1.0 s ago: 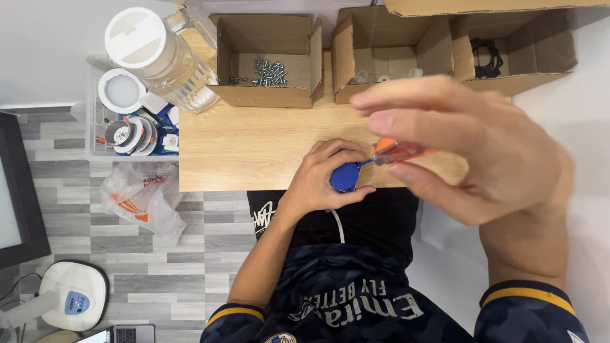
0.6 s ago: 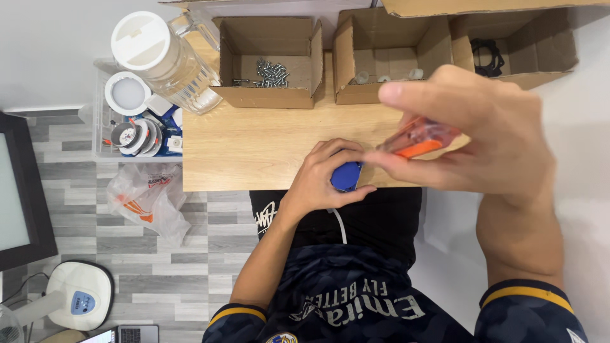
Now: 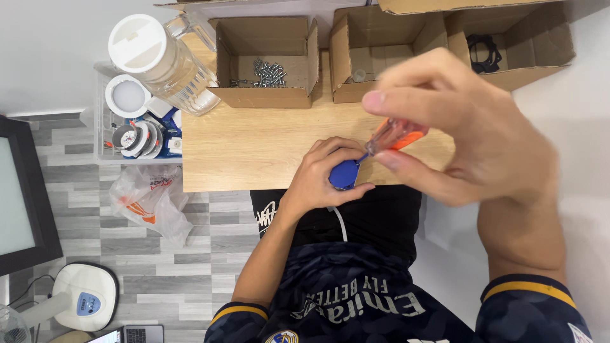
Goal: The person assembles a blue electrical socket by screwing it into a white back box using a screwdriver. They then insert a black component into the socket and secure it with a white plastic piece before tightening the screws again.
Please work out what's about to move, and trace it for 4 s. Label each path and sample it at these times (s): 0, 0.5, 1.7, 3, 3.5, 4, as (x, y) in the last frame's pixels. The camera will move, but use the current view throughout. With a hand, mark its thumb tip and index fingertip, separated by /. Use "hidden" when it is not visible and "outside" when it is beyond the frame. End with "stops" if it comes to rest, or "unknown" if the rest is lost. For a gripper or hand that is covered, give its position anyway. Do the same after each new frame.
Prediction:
orange-handled screwdriver: (389, 138) (405, 144) (393, 149) (394, 149) (384, 149) (387, 151)
right hand: (385, 145)/(370, 105) (356, 150)/(382, 86) (336, 165)/(373, 97) (349, 141)/(379, 103) (383, 163)/(375, 130) (406, 153)/(384, 141)

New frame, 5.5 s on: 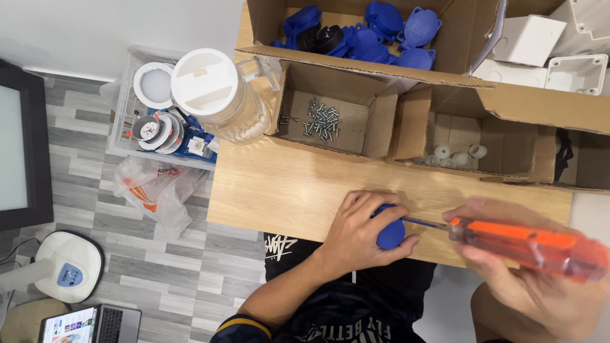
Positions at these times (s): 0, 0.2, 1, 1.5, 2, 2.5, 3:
orange-handled screwdriver: (496, 238) (493, 260) (386, 160) (371, 143) (412, 159) (522, 237) (509, 298)
small metal screw: hidden hidden hidden hidden (317, 107) (363, 152) (362, 228)
left hand: (418, 237)/(406, 215) (418, 239)/(405, 216) (418, 241)/(406, 214) (413, 241)/(406, 216) (417, 248)/(407, 219) (366, 232)/(355, 200) (368, 240)/(372, 228)
right hand: (464, 251)/(469, 207) (462, 269)/(461, 233) (374, 165)/(385, 150) (362, 146)/(366, 134) (398, 161)/(419, 154) (516, 246)/(563, 239) (504, 305)/(543, 302)

